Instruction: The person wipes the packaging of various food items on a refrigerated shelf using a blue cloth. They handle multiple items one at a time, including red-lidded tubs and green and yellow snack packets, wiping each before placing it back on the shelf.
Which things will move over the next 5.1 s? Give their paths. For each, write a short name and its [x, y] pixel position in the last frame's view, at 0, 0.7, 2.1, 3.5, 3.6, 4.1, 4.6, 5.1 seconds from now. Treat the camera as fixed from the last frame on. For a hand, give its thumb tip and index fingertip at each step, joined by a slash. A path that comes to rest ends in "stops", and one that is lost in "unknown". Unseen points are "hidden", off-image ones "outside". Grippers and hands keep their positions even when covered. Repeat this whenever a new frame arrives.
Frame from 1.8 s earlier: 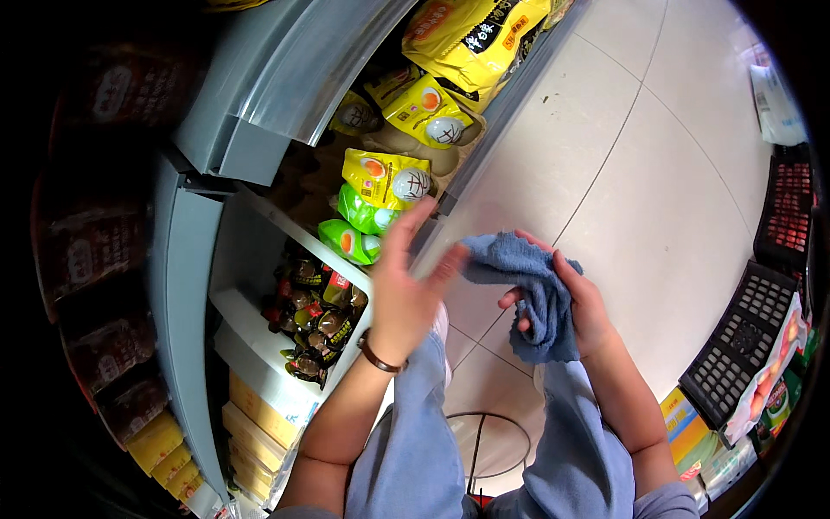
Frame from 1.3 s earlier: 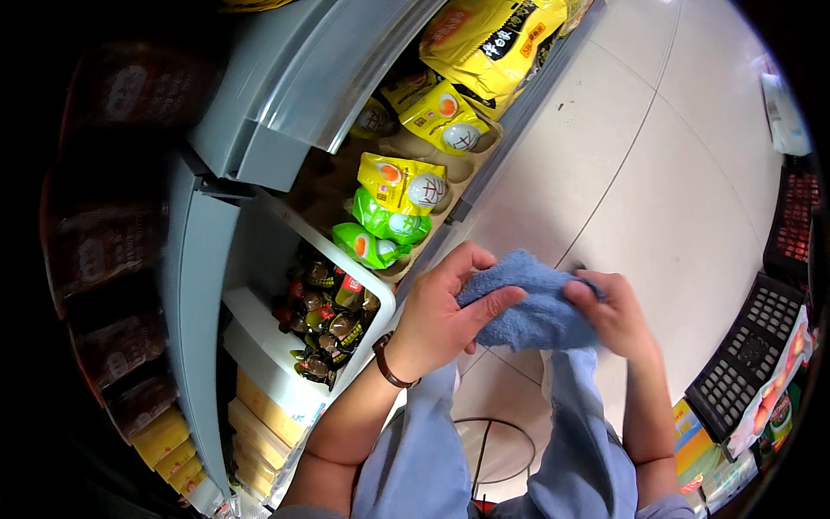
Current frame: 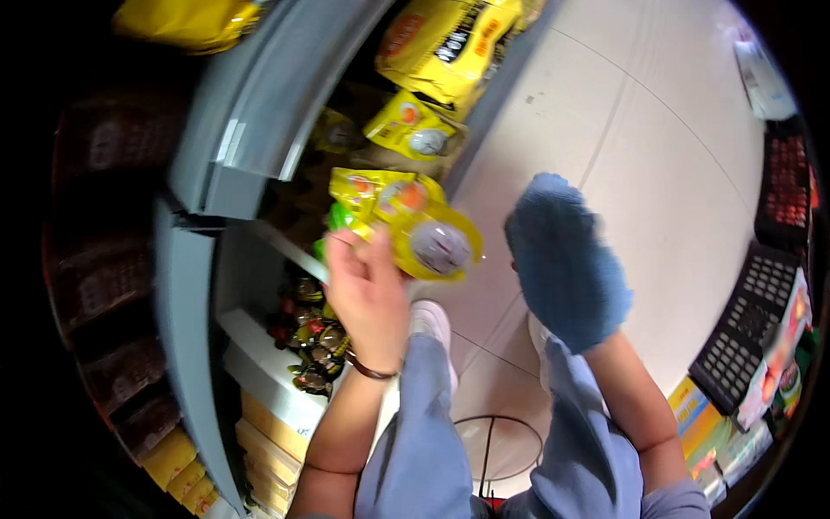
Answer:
blue cloth: [565, 263] [518, 306] [545, 271] [527, 292] [526, 293] [530, 290] [520, 282] [551, 246]
yellow egg snack packet: [428, 234] [497, 261] [504, 272] [316, 192] [320, 184] [341, 145] [363, 107] [363, 107]
yellow egg snack packet: [335, 132] [335, 132] [335, 132] hidden hidden hidden hidden [314, 183]
left hand: [380, 230]/[373, 241] [498, 272]/[479, 252] [495, 251]/[474, 215] [298, 186]/[285, 179] [301, 163]/[286, 156] [378, 117]/[352, 99] [317, 142]/[313, 143] [286, 189]/[285, 180]
right hand: [514, 266]/[517, 227] [524, 263]/[509, 266] [559, 246]/[515, 245] [556, 244]/[535, 273] [555, 245]/[533, 273] [564, 245]/[538, 270] [544, 285]/[519, 284] [575, 270]/[552, 260]

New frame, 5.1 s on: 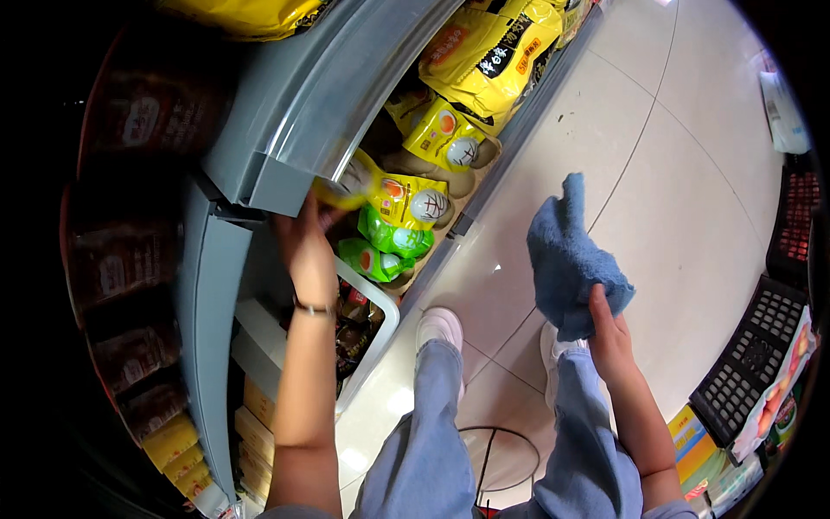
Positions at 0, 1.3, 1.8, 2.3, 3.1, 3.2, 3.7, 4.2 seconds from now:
blue cloth: [573, 266] [574, 276] [599, 278] [587, 301] [482, 320] [482, 322] [483, 302] [558, 294]
yellow egg snack packet: [348, 182] [528, 272] [543, 283] [525, 281] [472, 262] [472, 261] [477, 243] [490, 260]
left hand: [318, 185]/[316, 175] [529, 306]/[509, 301] [546, 308]/[541, 287] [526, 294]/[537, 278] [458, 275]/[480, 270] [460, 272]/[480, 266] [485, 278]/[499, 260] [474, 267]/[489, 238]
right hand: [595, 292]/[573, 280] [551, 283]/[542, 273] [568, 273]/[569, 278] [613, 249]/[594, 274] [519, 337]/[511, 306] [520, 338]/[512, 309] [511, 337]/[506, 304] [564, 299]/[560, 288]

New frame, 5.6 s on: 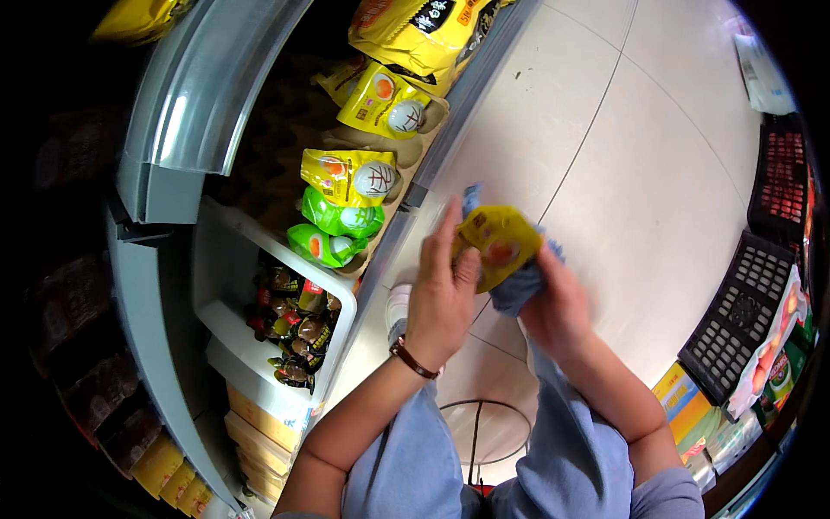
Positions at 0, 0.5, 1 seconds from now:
blue cloth: [521, 280] [518, 329] [581, 261]
yellow egg snack packet: [497, 247] [484, 341] [470, 288]
left hand: [485, 258]/[455, 202] [487, 284]/[518, 318] [437, 240]/[517, 258]
right hand: [543, 239]/[502, 231] [488, 256]/[494, 247] [623, 188]/[601, 213]

